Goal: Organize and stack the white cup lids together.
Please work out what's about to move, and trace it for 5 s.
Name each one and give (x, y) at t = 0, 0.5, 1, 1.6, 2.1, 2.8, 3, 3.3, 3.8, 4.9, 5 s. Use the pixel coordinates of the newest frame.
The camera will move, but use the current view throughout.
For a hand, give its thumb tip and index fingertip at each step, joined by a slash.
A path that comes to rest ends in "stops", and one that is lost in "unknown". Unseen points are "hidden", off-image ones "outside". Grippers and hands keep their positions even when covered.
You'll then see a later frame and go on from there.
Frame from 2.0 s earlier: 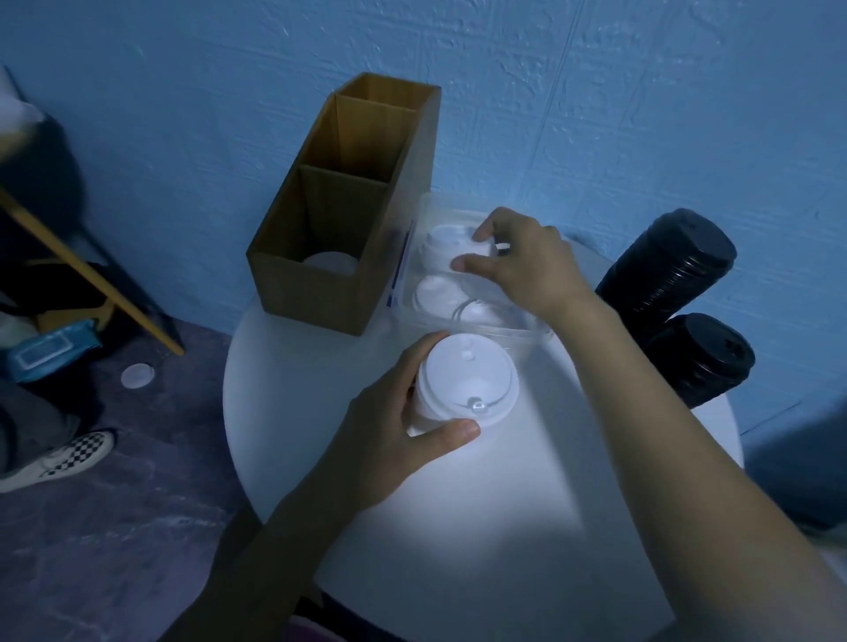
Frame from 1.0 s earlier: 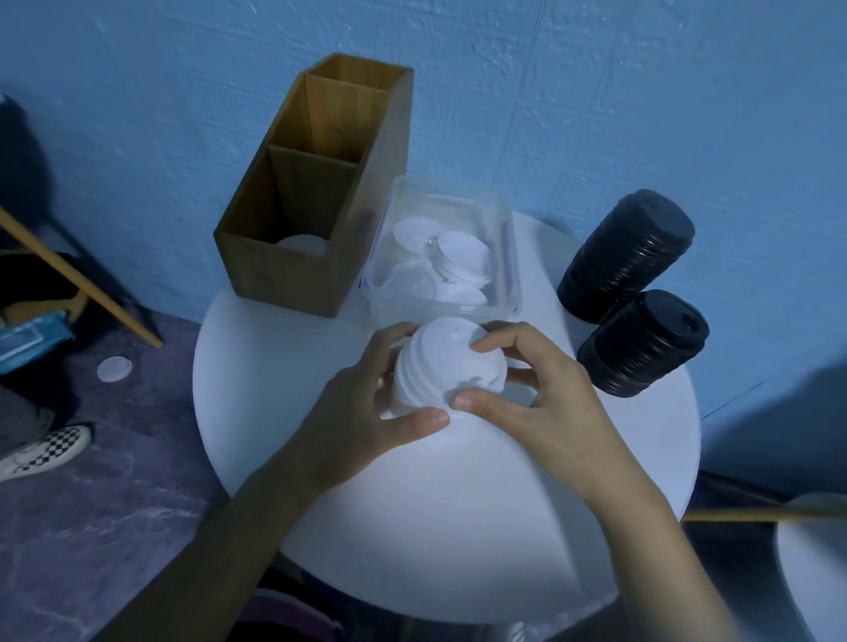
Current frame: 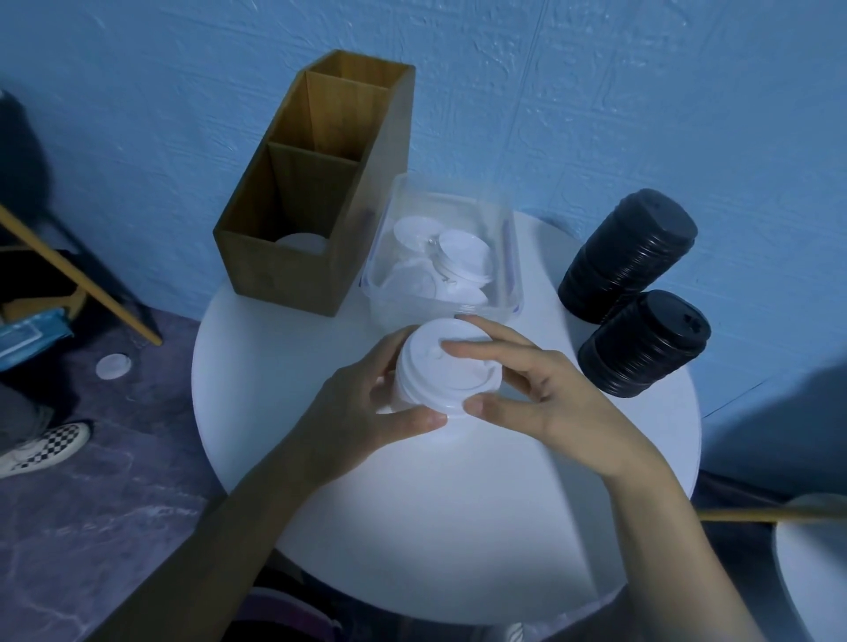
white cup lid: (450, 361) (452, 363) (447, 362) (438, 357) (436, 353) (435, 352) (433, 360) hidden hidden hidden hidden
white cup lid: (408, 285) (408, 285) (408, 285) (408, 285) (408, 284) (445, 256) (465, 311) (450, 343) (444, 355) (453, 364) (451, 364)
left hand: (443, 418)/(435, 331) (446, 427)/(436, 329) (444, 410)/(432, 315) (440, 414)/(421, 322) (438, 411)/(417, 319) (440, 411)/(418, 318) (442, 411)/(418, 317) (443, 407)/(417, 314) (449, 419)/(422, 319) (449, 408)/(426, 307) (449, 409)/(430, 317)
right hand: (465, 408)/(441, 353) (455, 411)/(456, 327) (454, 405)/(458, 320) (452, 264)/(448, 270) (428, 281)/(443, 281) (487, 249)/(476, 214) (502, 302)/(484, 249) (471, 350)/(456, 313) (435, 391)/(458, 337) (457, 412)/(476, 317) (459, 409)/(473, 317)

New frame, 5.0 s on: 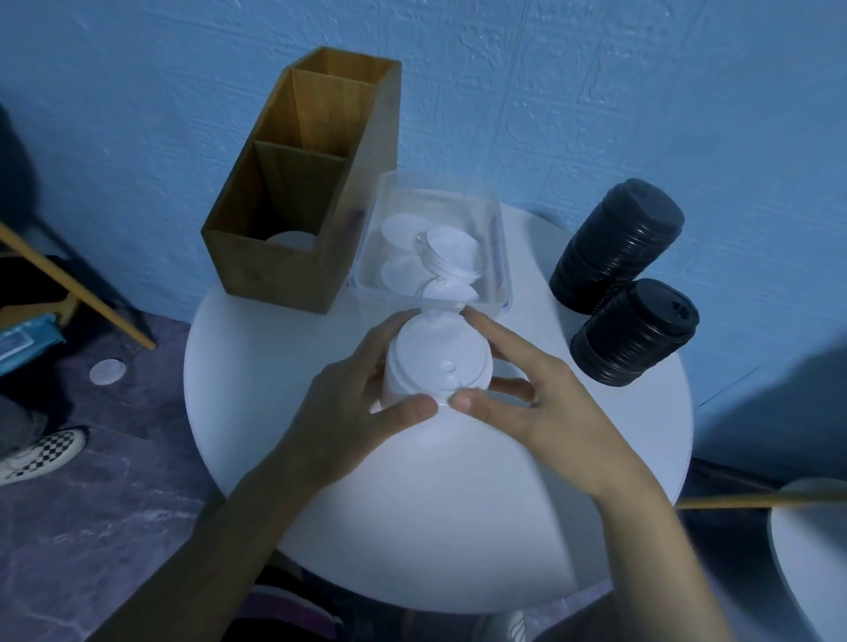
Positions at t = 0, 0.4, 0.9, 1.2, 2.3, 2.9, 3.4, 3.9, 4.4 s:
white cup lid: (451, 250) (451, 250) (437, 249) (429, 237) (477, 337) (522, 308) (436, 350) (436, 350) (427, 345)
left hand: (440, 400)/(419, 310) (433, 405)/(410, 312) (432, 404)/(410, 310) (431, 403)/(408, 310) (433, 402)/(408, 310) (437, 413)/(418, 316) (436, 411)/(421, 317) (433, 381)/(412, 299) (427, 390)/(401, 304)
right hand: (450, 400)/(462, 308) (465, 321)/(455, 303) (448, 260)/(441, 268) (437, 262)/(461, 264) (510, 337)/(485, 317) (520, 333)/(528, 295) (436, 391)/(432, 327) (439, 400)/(436, 327) (464, 339)/(448, 308)

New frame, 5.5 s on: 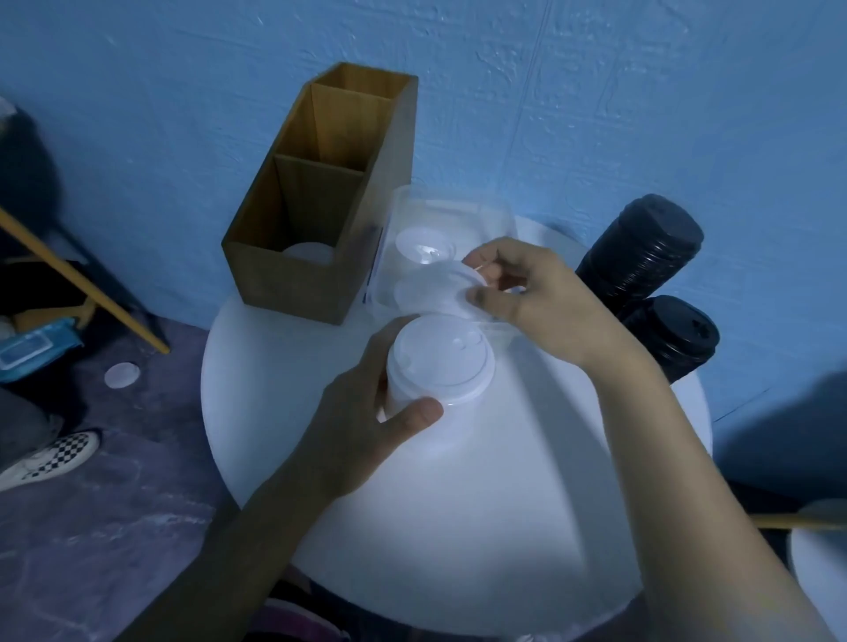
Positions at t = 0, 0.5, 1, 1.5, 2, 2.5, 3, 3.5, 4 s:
stack of white cup lids: (435, 379) (437, 383) (438, 382) (439, 385) (438, 388) (451, 409) stops
white cup lid: (441, 357) (439, 362) (435, 363) (435, 365) (427, 366) (446, 389) (450, 393) hidden hidden
white cup lid: (441, 291) (470, 323) (471, 344) (487, 376) (480, 375) (505, 377) (514, 382) (467, 378) (469, 381)
left hand: (438, 398)/(418, 313) (444, 397)/(423, 318) (446, 404)/(423, 319) (448, 415)/(425, 324) (453, 413)/(430, 324) (440, 427)/(426, 338) (460, 441)/(451, 343) (454, 432)/(433, 349) (466, 450)/(436, 351)
right hand: (466, 295)/(466, 276) (495, 361)/(483, 326) (482, 383)/(505, 387) (483, 351)/(481, 320) (468, 422)/(480, 318) (497, 429)/(503, 324) (509, 445)/(507, 321) (456, 430)/(447, 336) (459, 440)/(445, 344)

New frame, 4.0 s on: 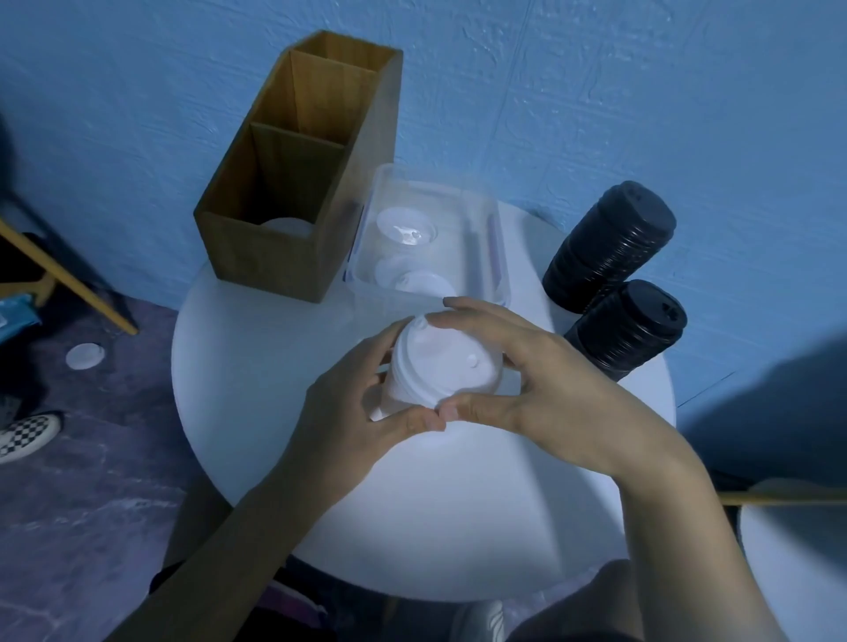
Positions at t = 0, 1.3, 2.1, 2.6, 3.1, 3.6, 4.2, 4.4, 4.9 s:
stack of white cup lids: (431, 384) (414, 364) (415, 365) (414, 367) (415, 370) (418, 367) (422, 367) (427, 374) (422, 368)
white cup lid: (449, 356) (422, 341) (423, 342) (423, 343) hidden hidden hidden hidden hidden
white cup lid: (423, 285) (423, 285) (424, 276) (449, 245) (444, 331) (434, 339) (444, 343) (444, 344) (430, 337)
left hand: (445, 424)/(417, 327) (415, 381)/(392, 302) (416, 382)/(394, 304) (420, 381)/(394, 301) (424, 385)/(395, 305) (425, 401)/(397, 312) (441, 401)/(397, 307) (408, 369)/(402, 304) (404, 352)/(393, 278)
right hand: (438, 413)/(426, 319) (421, 265)/(406, 249) (427, 270)/(439, 253) (479, 243)/(471, 202) (463, 313)/(453, 296) (416, 376)/(425, 304) (434, 408)/(466, 290) (452, 377)/(463, 304) (440, 371)/(446, 292)

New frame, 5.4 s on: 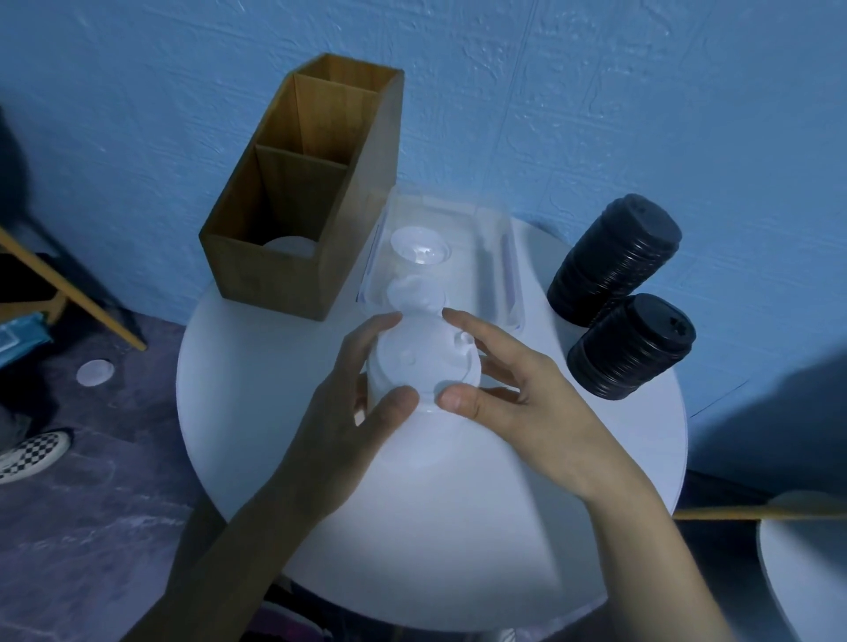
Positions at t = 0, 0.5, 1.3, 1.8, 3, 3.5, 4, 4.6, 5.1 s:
white cup lid: (416, 294) (416, 294) (414, 286) (455, 242) (434, 353) (437, 357) (431, 355) (421, 353) (422, 354)
left hand: (417, 380)/(401, 308) (416, 391)/(396, 312) (410, 385)/(393, 310) (411, 384)/(393, 308) (411, 388)/(397, 315) (433, 415)/(406, 322) (411, 385)/(409, 316) (418, 383)/(403, 310) (413, 377)/(401, 316)
right hand: (436, 397)/(439, 311) (466, 295)/(449, 289) (409, 306)/(409, 266) (452, 258)/(445, 226) (423, 398)/(423, 333) (422, 405)/(451, 312) (426, 412)/(441, 316) (472, 268)/(444, 279) (416, 290)/(412, 280)

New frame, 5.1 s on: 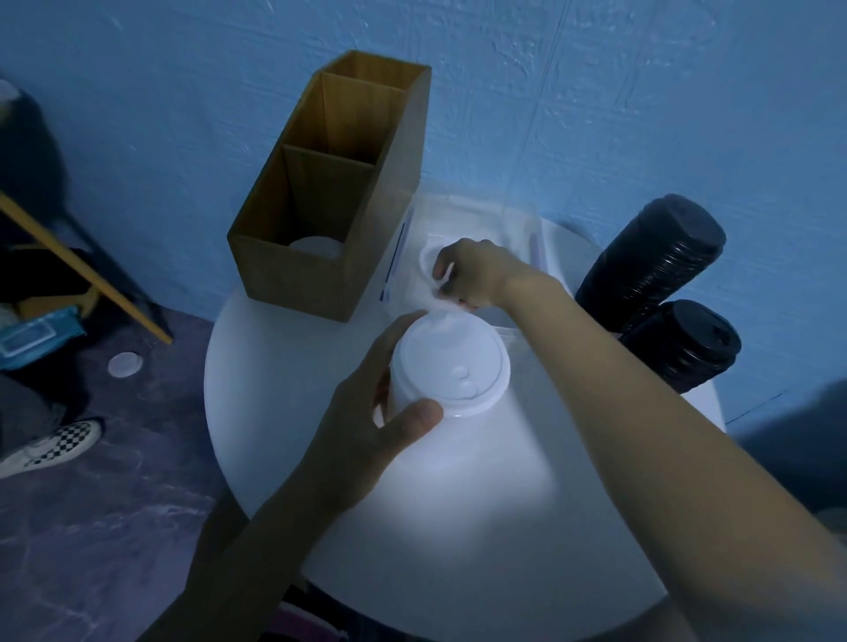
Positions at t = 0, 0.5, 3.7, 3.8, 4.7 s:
stack of white cup lids: (443, 389) (445, 391) (474, 411) (476, 411) (471, 399)
white cup lid: (443, 262) (498, 233) (495, 389) (497, 389) (492, 376)
clear plastic container: (466, 265) (466, 265) (466, 265) (466, 265) (475, 215)
right hand: (440, 292)/(436, 282) (525, 236)/(522, 249) (491, 435)/(499, 341) (489, 435)/(500, 341) (478, 427)/(494, 336)

